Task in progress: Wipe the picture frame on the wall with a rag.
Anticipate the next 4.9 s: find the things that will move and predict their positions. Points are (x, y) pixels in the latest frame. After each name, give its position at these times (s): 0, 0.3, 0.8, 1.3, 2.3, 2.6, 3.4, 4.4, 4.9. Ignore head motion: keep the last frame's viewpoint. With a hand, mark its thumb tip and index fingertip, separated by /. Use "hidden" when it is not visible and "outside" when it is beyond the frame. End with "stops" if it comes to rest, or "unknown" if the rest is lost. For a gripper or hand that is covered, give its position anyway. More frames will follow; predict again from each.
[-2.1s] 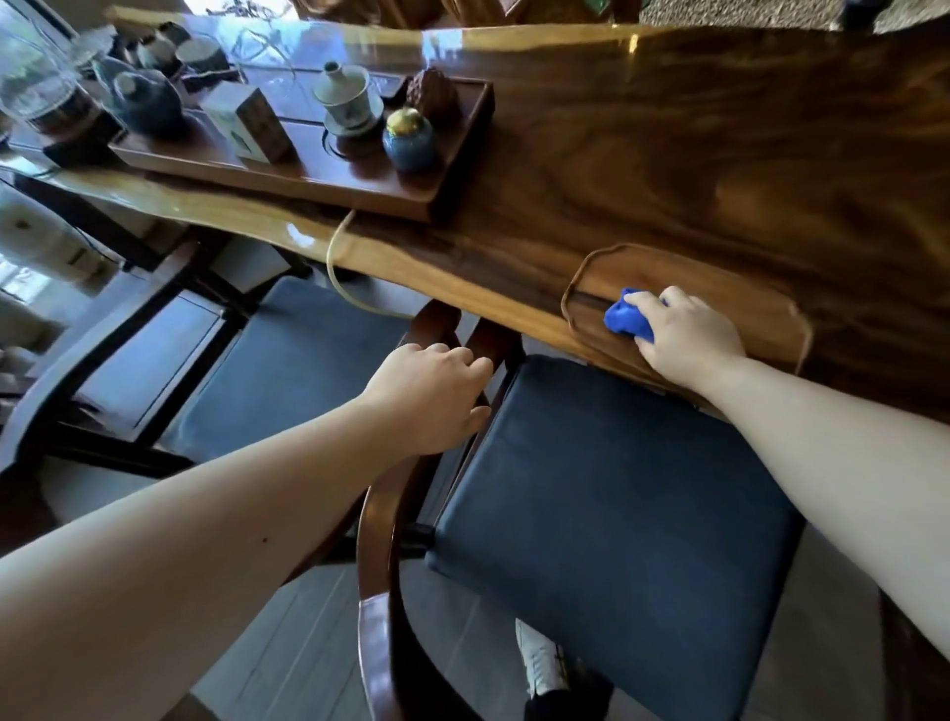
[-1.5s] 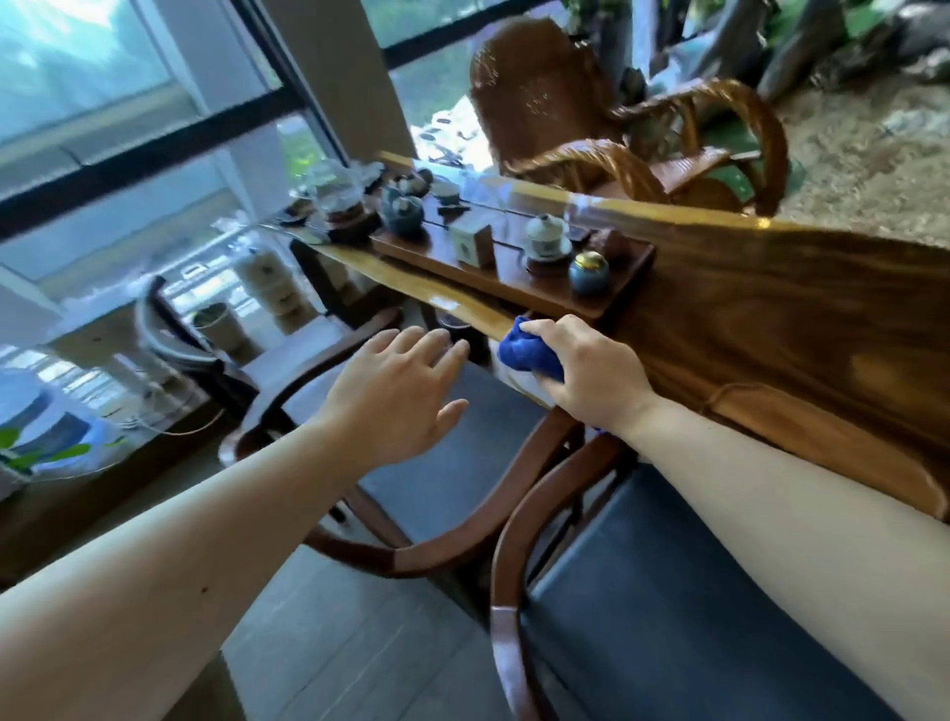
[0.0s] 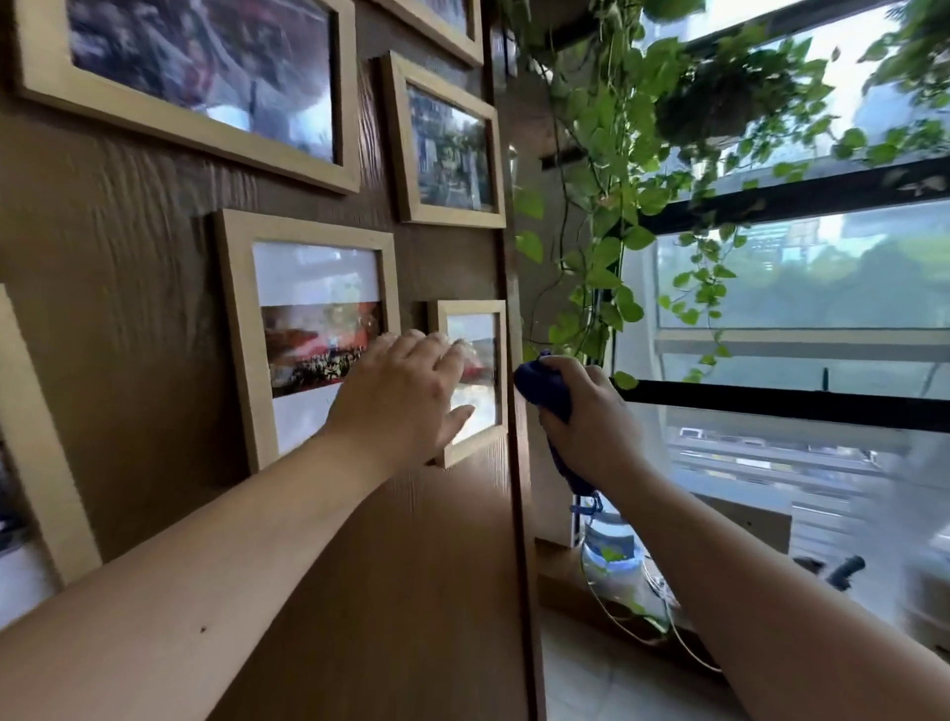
blue rag: (552, 404) (512, 386) (475, 340) (498, 346) (495, 393) (481, 418) (506, 341) (468, 169) (443, 165)
left hand: (465, 413)/(447, 351) (456, 382)/(443, 321) (466, 365)/(453, 292) (462, 371)/(449, 294) (462, 375)/(448, 295) (460, 378)/(444, 299) (462, 350)/(443, 283) (438, 198)/(405, 93) (437, 196)/(404, 95)
right hand: (542, 401)/(546, 357) (502, 382)/(509, 344) (468, 350)/(476, 314) (487, 350)/(491, 330) (489, 405)/(487, 385) (476, 431)/(470, 412) (500, 351)/(495, 332) (460, 147)/(463, 119) (432, 158)/(428, 121)

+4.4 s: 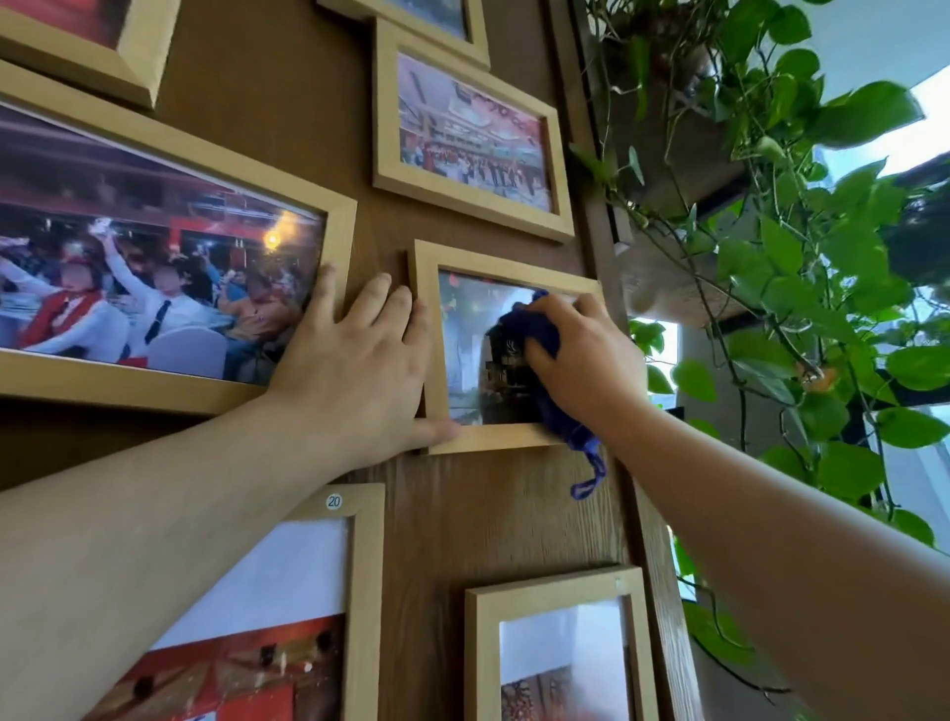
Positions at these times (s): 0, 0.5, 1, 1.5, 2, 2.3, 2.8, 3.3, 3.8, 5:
blue rag: (545, 364) (498, 365) (551, 402) (613, 421) (510, 371) (288, 280) outside (263, 320) (228, 335) (291, 581)
left hand: (471, 418)/(424, 284) (469, 416)/(424, 287) (472, 420)/(422, 286) (472, 422)/(422, 289) (347, 372)/(312, 231) outside outside outside outside outside
right hand: (528, 337)/(534, 302) (477, 358)/(472, 312) (534, 391)/(518, 353) (594, 410)/(573, 385) (491, 355)/(481, 309) (259, 253)/(253, 197) outside (239, 264)/(254, 221) (200, 310)/(201, 255) (272, 529)/(273, 454)

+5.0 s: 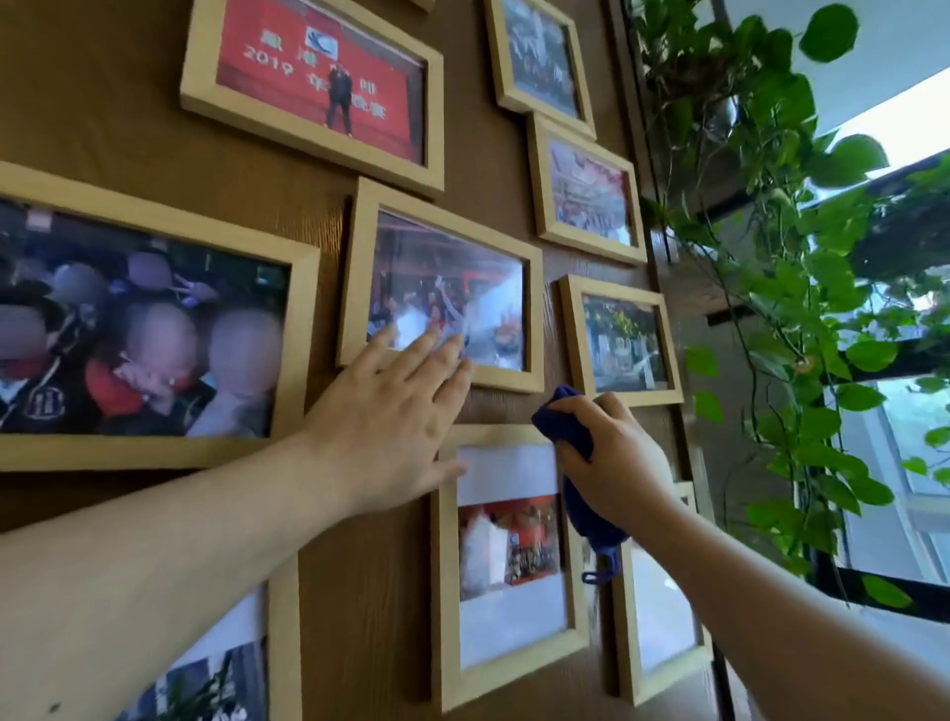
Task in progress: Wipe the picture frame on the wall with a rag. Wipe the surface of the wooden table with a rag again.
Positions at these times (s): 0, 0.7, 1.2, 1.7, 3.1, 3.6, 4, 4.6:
blue rag: (574, 461) (487, 518) (504, 563) (528, 591) (586, 645) (660, 630) (783, 666) outside
left hand: (482, 456)/(473, 342) (459, 539)/(465, 413) (458, 540)/(463, 412) (457, 541)/(462, 412) (459, 543)/(462, 416) (612, 593)/(607, 501) (728, 674)/(706, 587) outside
right hand: (559, 438)/(551, 402) (469, 503)/(463, 457) (486, 549)/(472, 503) (508, 590)/(493, 546) (564, 638)/(553, 603) (643, 630)/(619, 581) (783, 679)/(748, 620) outside

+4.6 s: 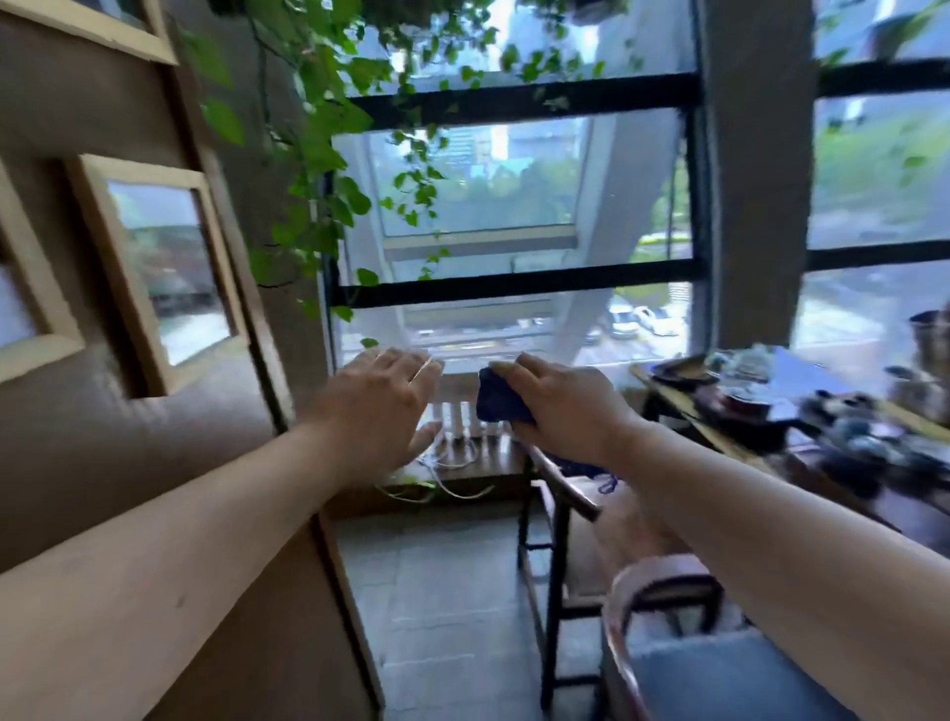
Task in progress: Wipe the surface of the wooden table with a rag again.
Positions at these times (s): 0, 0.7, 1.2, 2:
blue rag: (509, 406) outside outside hidden
left hand: (437, 428)/(429, 365) outside outside outside
right hand: (513, 426)/(498, 369) outside outside unknown

